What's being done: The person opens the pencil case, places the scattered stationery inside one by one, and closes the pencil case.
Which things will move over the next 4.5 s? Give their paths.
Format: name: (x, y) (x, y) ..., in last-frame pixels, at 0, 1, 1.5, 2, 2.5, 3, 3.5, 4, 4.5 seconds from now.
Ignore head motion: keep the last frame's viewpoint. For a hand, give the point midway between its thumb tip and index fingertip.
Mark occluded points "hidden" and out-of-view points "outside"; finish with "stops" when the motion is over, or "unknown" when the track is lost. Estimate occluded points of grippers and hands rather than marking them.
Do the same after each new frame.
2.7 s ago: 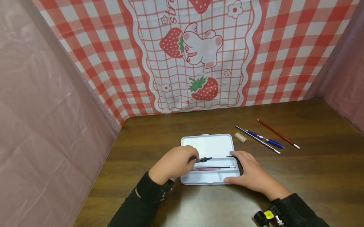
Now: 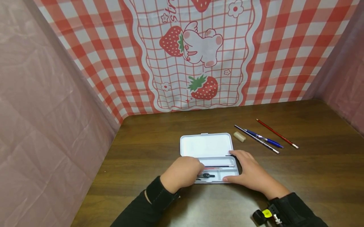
red pencil: (277, 134) (277, 134) (277, 134) (277, 134) (277, 134) (277, 134) (277, 134) (270, 130) (271, 131)
left hand: (200, 174) (186, 164) stops
right hand: (229, 164) (237, 152) (237, 152) (237, 151) (237, 150) (260, 137) (273, 128) (278, 137) (280, 140)

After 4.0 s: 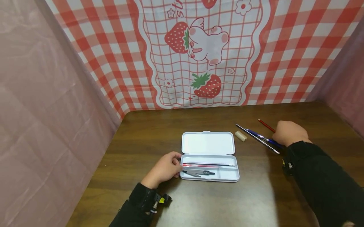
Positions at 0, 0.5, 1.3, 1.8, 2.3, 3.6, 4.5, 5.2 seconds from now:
red pencil: (273, 131) (273, 132) (259, 122) (237, 127) (226, 133) (209, 158) (208, 164) (209, 164)
right hand: (280, 138) (281, 140) (264, 127) (241, 130) (231, 136) (216, 160) (215, 164) (217, 164)

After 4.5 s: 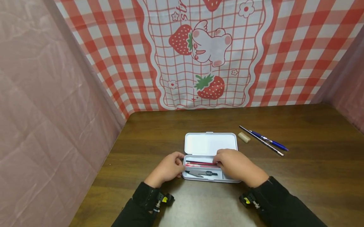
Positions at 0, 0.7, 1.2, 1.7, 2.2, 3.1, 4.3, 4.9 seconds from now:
beige eraser: (244, 137) (244, 137) (244, 137) (244, 137) (244, 138) (245, 143) (228, 144) (218, 159)
right hand: (218, 165) (220, 164) (227, 155) (236, 140) (241, 138) (249, 143) (229, 144) (219, 158)

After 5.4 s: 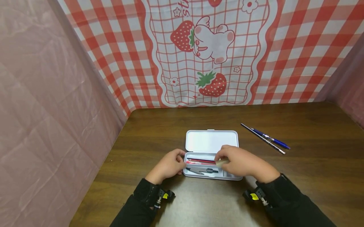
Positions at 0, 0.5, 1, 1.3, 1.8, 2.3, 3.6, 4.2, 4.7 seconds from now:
beige eraser: (222, 163) (225, 167) (229, 168) (230, 168) (228, 172) (228, 173) (228, 174) (228, 173) (232, 173)
right hand: (220, 163) (225, 168) (230, 168) (232, 168) (231, 171) (231, 173) (231, 173) (231, 172) (238, 162)

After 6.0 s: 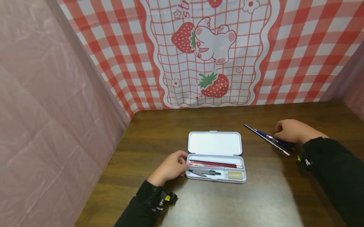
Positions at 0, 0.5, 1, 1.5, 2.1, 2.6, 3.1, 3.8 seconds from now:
blue pen: (275, 140) (273, 139) (273, 137) (271, 132) (253, 132) (245, 143) (236, 150) (221, 162)
right hand: (277, 135) (275, 138) (276, 139) (272, 133) (254, 132) (245, 142) (237, 151) (223, 163)

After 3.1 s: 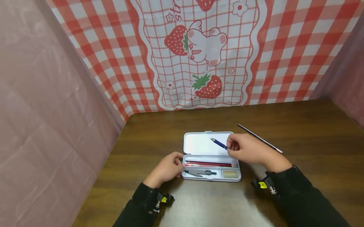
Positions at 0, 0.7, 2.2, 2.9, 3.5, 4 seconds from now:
blue pen: (229, 149) (215, 160) stops
right hand: (231, 150) (218, 162) stops

